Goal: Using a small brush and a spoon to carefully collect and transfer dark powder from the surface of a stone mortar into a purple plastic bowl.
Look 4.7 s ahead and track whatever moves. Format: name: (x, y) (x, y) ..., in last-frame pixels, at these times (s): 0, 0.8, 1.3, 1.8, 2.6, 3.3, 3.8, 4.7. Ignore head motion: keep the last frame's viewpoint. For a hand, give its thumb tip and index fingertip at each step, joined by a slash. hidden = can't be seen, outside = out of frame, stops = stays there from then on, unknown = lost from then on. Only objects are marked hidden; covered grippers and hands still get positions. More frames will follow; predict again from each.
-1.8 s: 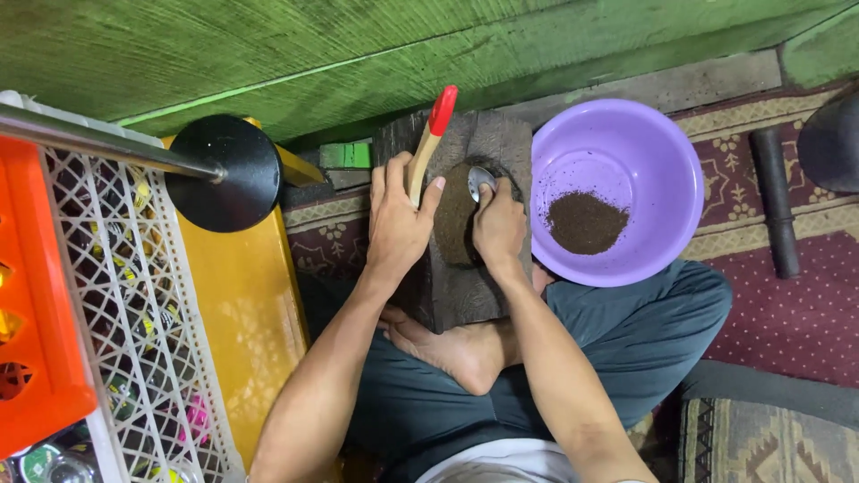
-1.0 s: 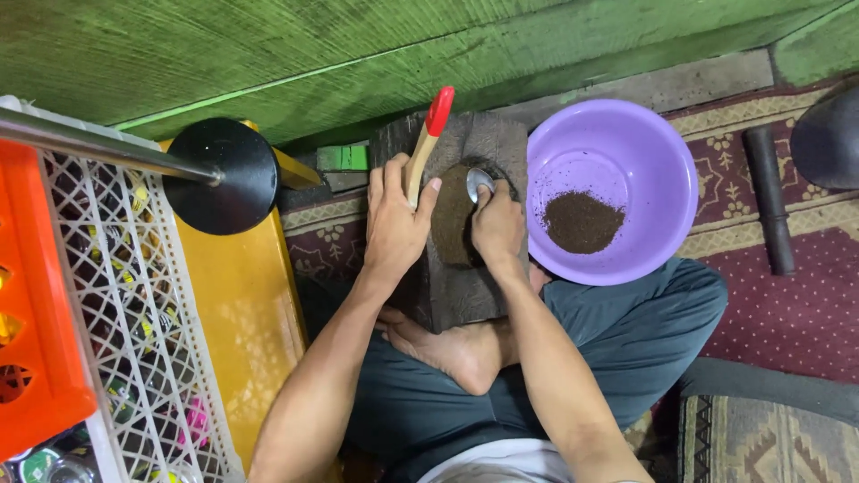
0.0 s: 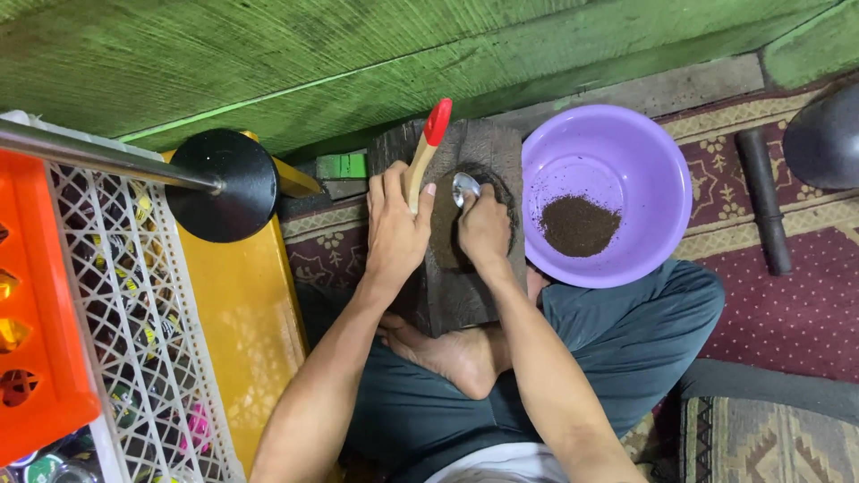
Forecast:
metal spoon: (468, 196) (487, 197) (452, 238) (478, 200) (477, 190) (455, 222) (461, 201) (465, 198)
right hand: (471, 195)/(476, 201) (489, 195)/(497, 200) (455, 240)/(463, 249) (483, 195)/(486, 205) (481, 186)/(484, 194) (458, 216)/(470, 223) (466, 199)/(471, 208) (469, 196)/(472, 202)

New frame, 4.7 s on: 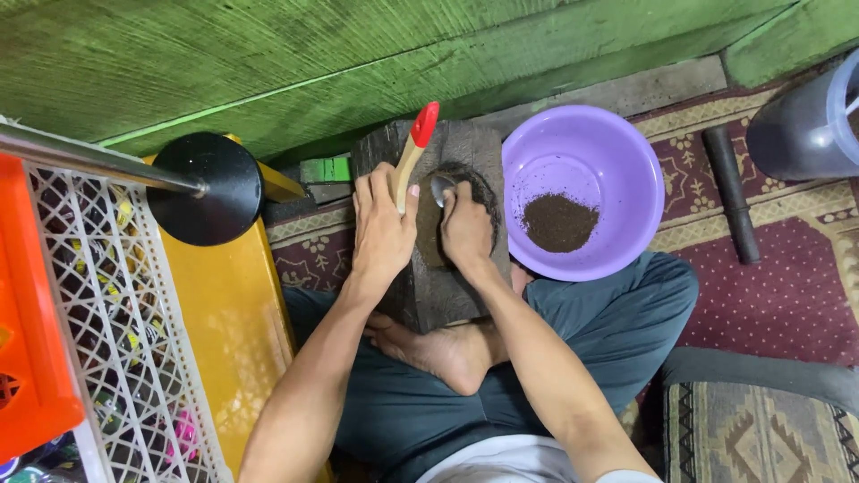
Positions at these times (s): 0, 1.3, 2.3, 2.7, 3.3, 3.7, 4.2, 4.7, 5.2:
metal spoon: (446, 197) (445, 199) (462, 196) (426, 226) (458, 221) (450, 247) (443, 231) (480, 201) (464, 256)
right hand: (449, 195)/(453, 201) (451, 195)/(456, 203) (467, 194)/(472, 200) (426, 221)/(435, 229) (460, 221)/(469, 224) (449, 246)/(459, 254) (442, 228)/(452, 235) (475, 198)/(485, 199) (469, 262)/(469, 255)

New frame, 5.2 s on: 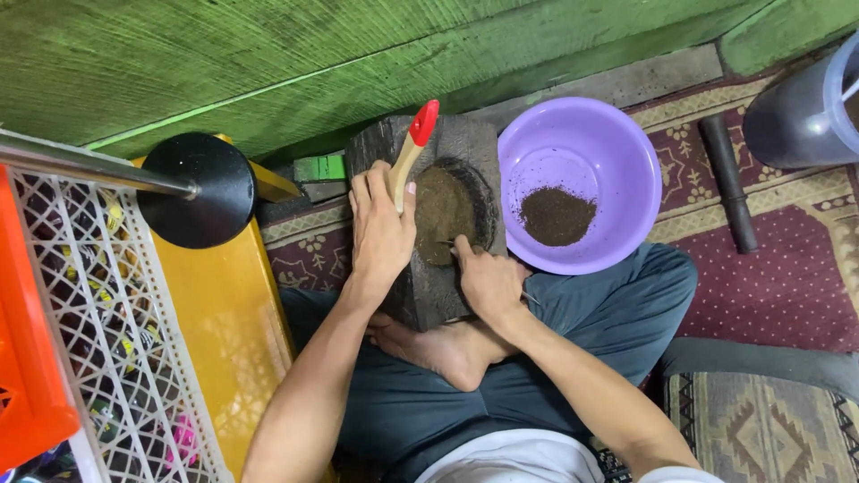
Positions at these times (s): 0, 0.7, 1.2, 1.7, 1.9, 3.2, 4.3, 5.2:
wooden brush with red tip: (408, 156) (405, 154) (407, 155) (409, 153) (407, 154) (408, 177) (438, 174) (388, 153)
metal spoon: (459, 250) (443, 256) (477, 200) (462, 248) (458, 252) (499, 223) (564, 210) (440, 232)
left hand: (413, 184)/(390, 165) (411, 183)/(388, 164) (412, 183)/(389, 164) (415, 183)/(391, 162) (413, 182)/(391, 162) (429, 202)/(411, 175) (447, 198)/(437, 165) (391, 189)/(377, 166)
right hand: (464, 256)/(465, 249) (448, 259)/(450, 253) (485, 200)/(481, 194) (476, 253)/(469, 242) (469, 250)/(460, 246) (494, 226)/(490, 239) (563, 214)/(568, 202) (443, 237)/(455, 242)

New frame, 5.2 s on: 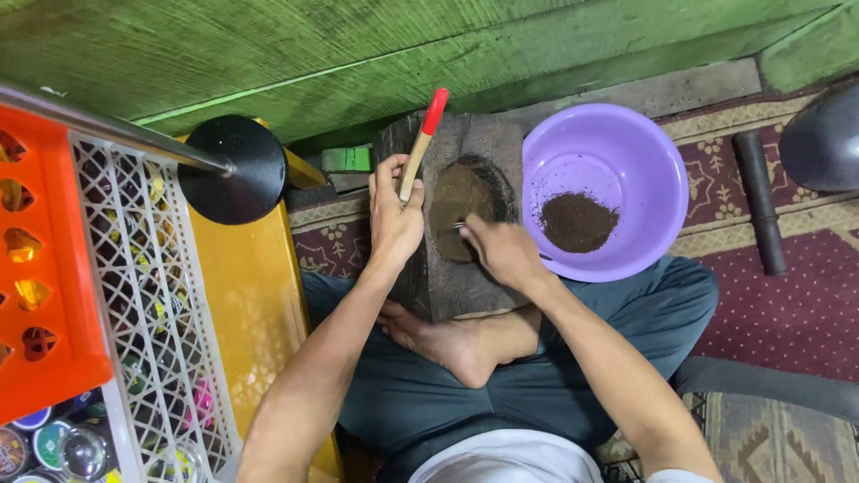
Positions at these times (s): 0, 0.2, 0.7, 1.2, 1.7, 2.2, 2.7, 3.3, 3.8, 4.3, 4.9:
wooden brush with red tip: (419, 148) (419, 147) (422, 147) (423, 148) (425, 149) (428, 150) (430, 149) (431, 150) (398, 156) (470, 184) (523, 219)
metal spoon: (463, 228) (454, 191) (467, 211) (450, 223) (462, 186) (488, 185) (499, 221) (487, 238) (478, 239) (502, 221) (607, 223)
left hand: (419, 183)/(406, 160) (418, 183)/(406, 160) (419, 183)/(407, 158) (420, 185)/(409, 160) (420, 184)/(410, 160) (421, 186)/(412, 159) (422, 186)/(413, 157) (421, 189)/(414, 158) (421, 169)/(403, 142) (478, 211)/(478, 197) (516, 234)/(518, 214)
right hand: (466, 234)/(477, 239) (459, 187)/(468, 198) (469, 212)/(477, 211) (450, 227)/(464, 228) (456, 184)/(465, 189) (495, 192)/(499, 185) (507, 231)/(507, 223) (478, 244)/(474, 241) (473, 247)/(478, 243) (503, 233)/(506, 234) (607, 228)/(617, 219)

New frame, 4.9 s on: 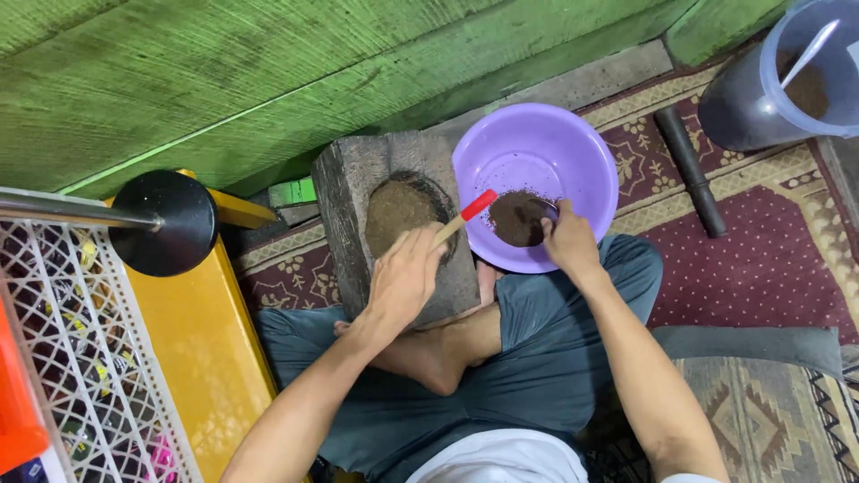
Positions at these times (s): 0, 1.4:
wooden brush with red tip: (448, 229) (339, 173)
metal spoon: (546, 217) (402, 214)
left hand: (443, 245)/(443, 226) (346, 207)/(330, 183)
right hand: (546, 222)/(555, 212) (410, 213)/(413, 218)

